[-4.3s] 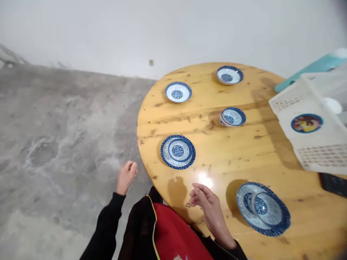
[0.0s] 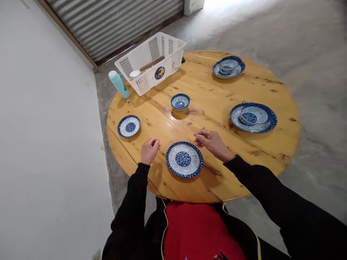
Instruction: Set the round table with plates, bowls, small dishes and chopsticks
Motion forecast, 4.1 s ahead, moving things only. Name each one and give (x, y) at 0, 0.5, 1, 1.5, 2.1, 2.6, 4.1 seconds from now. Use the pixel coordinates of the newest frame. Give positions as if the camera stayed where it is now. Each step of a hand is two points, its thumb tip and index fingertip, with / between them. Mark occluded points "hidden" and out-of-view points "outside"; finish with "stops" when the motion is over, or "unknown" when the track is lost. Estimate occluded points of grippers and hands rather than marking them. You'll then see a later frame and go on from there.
blue-and-white patterned bowl: (180, 102) (180, 102) (181, 101) (186, 104) (187, 158) (184, 157) (180, 157)
blue-and-white patterned bowl: hidden hidden hidden (176, 102) (176, 102) (176, 102) (165, 108)
left hand: (158, 141)/(159, 145) (164, 108)/(164, 110) (172, 102)/(171, 104) unknown
right hand: (192, 136)/(194, 139) (190, 111)/(189, 111) (190, 104)/(189, 104) (196, 110)/(192, 111) (196, 162)/(199, 165) (194, 162)/(198, 165) (175, 114)/(173, 114)

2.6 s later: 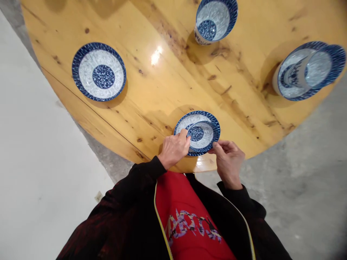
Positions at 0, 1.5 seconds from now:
blue-and-white patterned bowl: (216, 19) (189, 26)
left hand: (189, 138)/(186, 138) (169, 46)/(167, 52)
right hand: (213, 142)/(216, 144) (199, 50)/(198, 49)

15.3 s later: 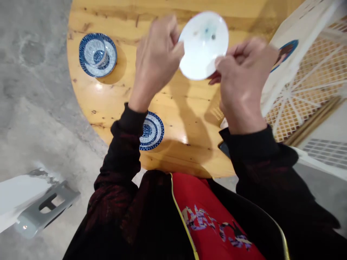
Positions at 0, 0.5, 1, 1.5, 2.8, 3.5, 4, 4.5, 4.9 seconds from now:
small white dish: (203, 45) (184, 145) (178, 145) (180, 145) (174, 145) (176, 146) (175, 145) (176, 142) (175, 142)
left hand: (175, 50)/(176, 53) (174, 150)/(174, 149) (168, 149)/(168, 149) (170, 149)/(171, 150) (166, 151)/(166, 154) (132, 157)/(133, 158) (117, 158)/(120, 157) (122, 167)/(124, 164) (121, 170)/(123, 166)
right hand: (213, 62)/(221, 63) (194, 146)/(195, 145) (187, 147)/(188, 146) (190, 148)/(191, 146) (181, 151)/(183, 151) (183, 161)/(183, 164) (175, 153)/(177, 158) stops

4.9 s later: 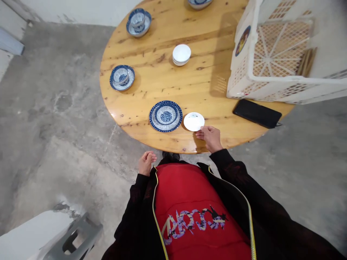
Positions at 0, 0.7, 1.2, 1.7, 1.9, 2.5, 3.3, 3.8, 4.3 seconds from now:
small white dish: (182, 53) (182, 53) (182, 53) (182, 53) (182, 53) (182, 53) (182, 51) (148, 74) (134, 95)
left hand: (154, 151)/(153, 153) (145, 159)/(146, 159) (100, 153)/(103, 152) (96, 120)/(102, 121) (107, 99)/(112, 101) (156, 51)/(156, 55) (173, 47)/(175, 47) (145, 68)/(142, 68) (135, 87)/(133, 86)
right hand: (199, 126)/(202, 130) (174, 152)/(176, 153) (124, 149)/(129, 149) (114, 123)/(120, 128) (134, 89)/(136, 95) (186, 60)/(185, 62) (187, 58)/(186, 58) (151, 82)/(150, 82) (133, 102)/(133, 103)

